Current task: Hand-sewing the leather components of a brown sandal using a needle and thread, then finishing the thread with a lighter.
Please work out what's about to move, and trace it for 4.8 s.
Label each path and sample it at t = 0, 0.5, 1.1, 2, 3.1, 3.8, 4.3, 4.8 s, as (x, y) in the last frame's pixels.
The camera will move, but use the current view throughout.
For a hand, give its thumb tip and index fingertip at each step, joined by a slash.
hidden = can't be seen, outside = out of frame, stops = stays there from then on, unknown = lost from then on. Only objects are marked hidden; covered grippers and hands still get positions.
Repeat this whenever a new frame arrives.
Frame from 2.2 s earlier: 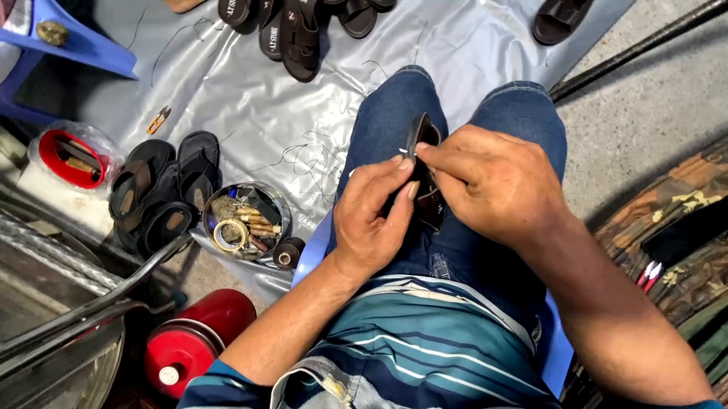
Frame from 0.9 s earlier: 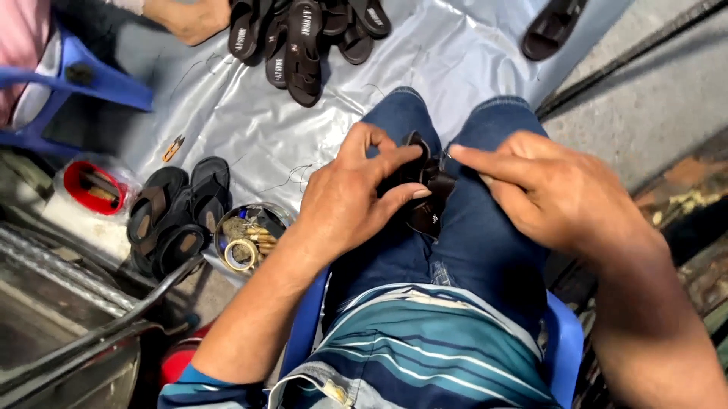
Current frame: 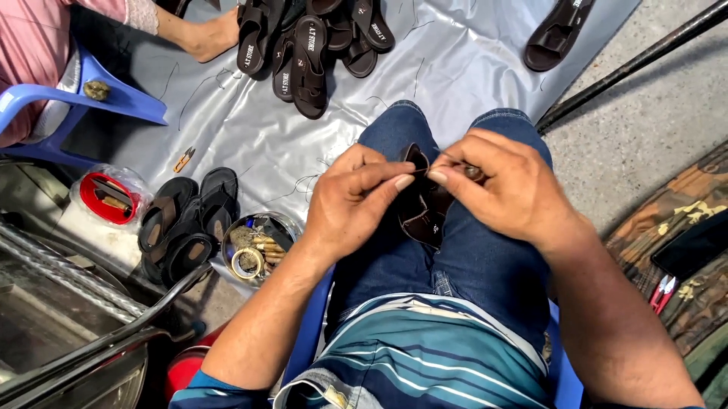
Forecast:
brown leather sandal: (422, 199) (417, 197) (420, 197) (422, 200) (446, 237) (446, 193) (450, 194) (437, 191)
wooden-handled sewing awl: (466, 172) (454, 189) (470, 189) hidden hidden hidden hidden hidden
small white thread bobbin: hidden hidden hidden (363, 179) hidden hidden hidden (374, 214)
left hand: (407, 180)/(411, 165) (390, 191)/(394, 186) (377, 201)/(382, 175) (366, 182)/(371, 139) (427, 291)/(426, 221) (435, 236)/(419, 161) (427, 226)/(426, 153) (395, 225)/(384, 167)
right hand: (434, 174)/(439, 171) (424, 187)/(421, 193) (443, 183)/(441, 152) (525, 162)/(522, 149) (700, 229)/outside (670, 246)/(723, 242) (515, 216)/(523, 181) (432, 215)/(427, 197)

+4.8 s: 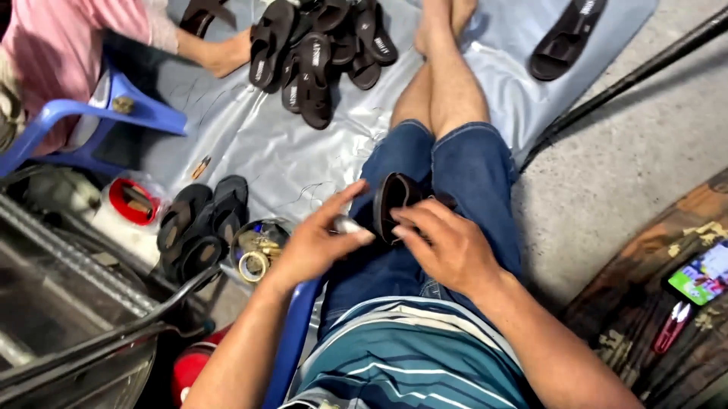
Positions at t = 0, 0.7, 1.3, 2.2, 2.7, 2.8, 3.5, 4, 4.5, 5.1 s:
brown leather sandal: (400, 207) (385, 202) (384, 199) (379, 201) (379, 203) (378, 203) (392, 203) (392, 205) (383, 199) (391, 207)
wooden-handled sewing awl: hidden (400, 214) (394, 210) (375, 202) (376, 207) (375, 206) (465, 224) (447, 202) (411, 220) (408, 217)
small white thread bobbin: (347, 226) (349, 216) (344, 215) (332, 229) hidden hidden hidden hidden hidden (332, 219)
left hand: (367, 237)/(359, 182) (368, 223)/(366, 188) (366, 222)/(364, 187) (362, 225)/(365, 216) (355, 219)/(348, 190) (358, 227)/(359, 191) (385, 223)/(392, 209) (379, 211)/(381, 197) (366, 218)/(369, 210) (365, 239)/(369, 232)
right hand: (395, 230)/(390, 213) (412, 212)/(381, 200) (408, 205)/(375, 197) (388, 207)/(374, 199) (391, 220)/(373, 202) (389, 219)/(372, 202) (438, 239)/(425, 199) (411, 209)/(413, 178) (379, 215)/(366, 211) (431, 218)/(422, 213)

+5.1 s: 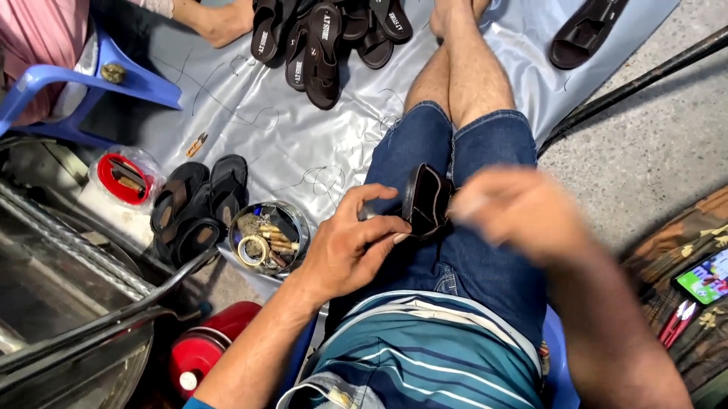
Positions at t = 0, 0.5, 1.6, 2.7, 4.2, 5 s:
wooden-handled sewing awl: (447, 214) (442, 210) (437, 205) (435, 205) (416, 201) hidden
small white thread bobbin: (364, 212) hidden hidden (379, 201) hidden hidden
left hand: (399, 235)/(404, 228) (386, 239)/(394, 237) (386, 207)/(394, 170) (401, 213)/(406, 178) (396, 221)/(396, 191) (417, 227)/(423, 181)
right hand: (470, 215)/(460, 209) (430, 205)/(421, 198) (449, 207)/(415, 193) (450, 208)/(414, 193) (431, 217)/(415, 195) (512, 206)/(473, 182)

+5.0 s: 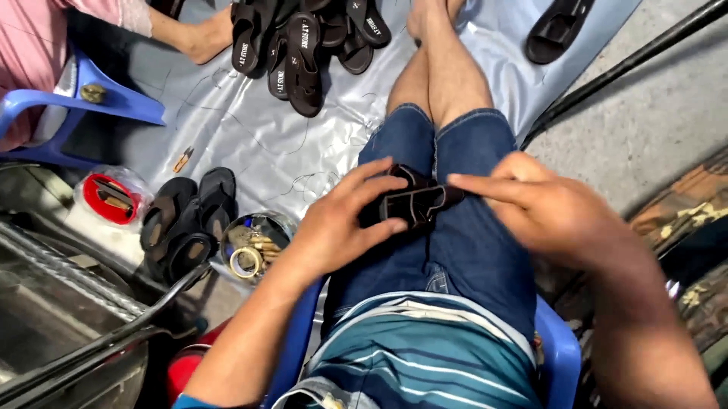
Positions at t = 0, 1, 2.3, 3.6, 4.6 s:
wooden-handled sewing awl: hidden (466, 175) (458, 203) (451, 195) (461, 236)
left hand: (401, 228)/(403, 183) (413, 196)/(414, 183) (392, 200)/(394, 194) (387, 261)/(373, 177) (316, 216)/(339, 212)
right hand: (491, 202)/(453, 181) (426, 184)/(421, 174) (420, 196)/(423, 219) (421, 202)/(415, 191) (441, 240)/(426, 233)

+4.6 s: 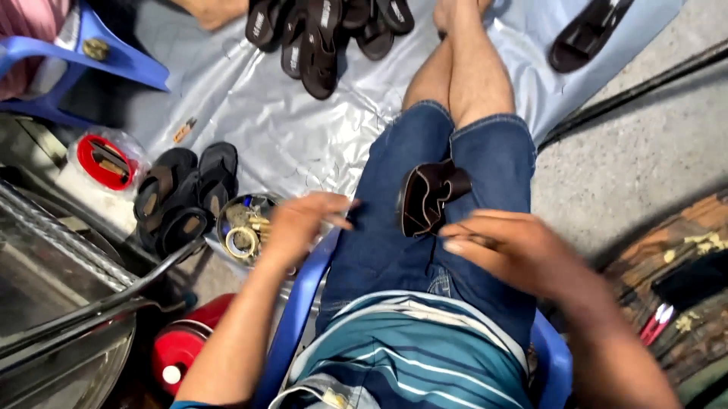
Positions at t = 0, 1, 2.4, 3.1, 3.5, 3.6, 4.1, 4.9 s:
wooden-handled sewing awl: (478, 240) (439, 211) hidden (409, 214) (431, 208) (438, 206) (454, 218) (494, 221)
small white thread bobbin: hidden (374, 205) (373, 210) (355, 224) hidden hidden hidden hidden
left hand: (325, 203)/(349, 201) (395, 215)/(399, 181) (402, 224)/(402, 189) (380, 222)/(386, 213) (375, 229)/(405, 200) (385, 226)/(405, 197) (409, 210)/(413, 201) (378, 241)/(387, 219)
right hand: (456, 242)/(441, 233) (443, 207)/(404, 197) (423, 209)/(401, 208) (420, 216)/(398, 206) (430, 223)/(405, 212) (479, 218)/(439, 198) (423, 216)/(412, 198) (466, 210)/(456, 186)

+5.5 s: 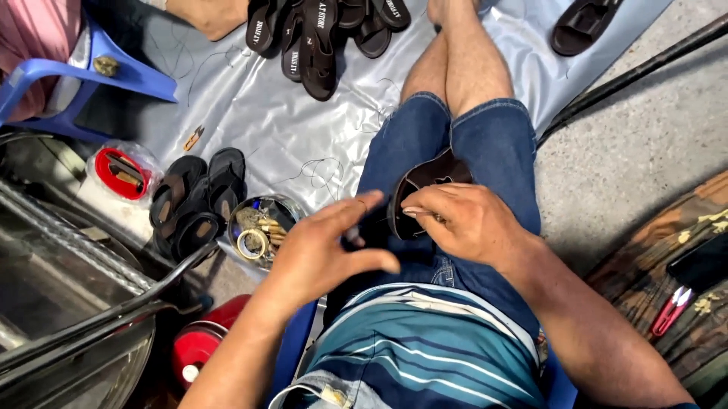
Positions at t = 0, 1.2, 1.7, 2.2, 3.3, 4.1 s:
brown leather sandal: (423, 191) (423, 188) (423, 190) (426, 196) (418, 198) (437, 199)
wooden-handled sewing awl: (435, 217) hidden (400, 221) (401, 231) (461, 241) (461, 232)
small white thread bobbin: (351, 234) hidden hidden hidden hidden (288, 278)
left hand: (394, 269)/(382, 203) (393, 226)/(392, 194) (398, 230)/(396, 196) (351, 278)/(354, 270) (402, 244)/(409, 234) (346, 289)/(331, 244)
right hand: (413, 207)/(406, 207) (433, 214)/(403, 210) (420, 221)/(398, 215) (423, 235)/(393, 230) (457, 257)/(432, 222) (429, 247)/(436, 240)

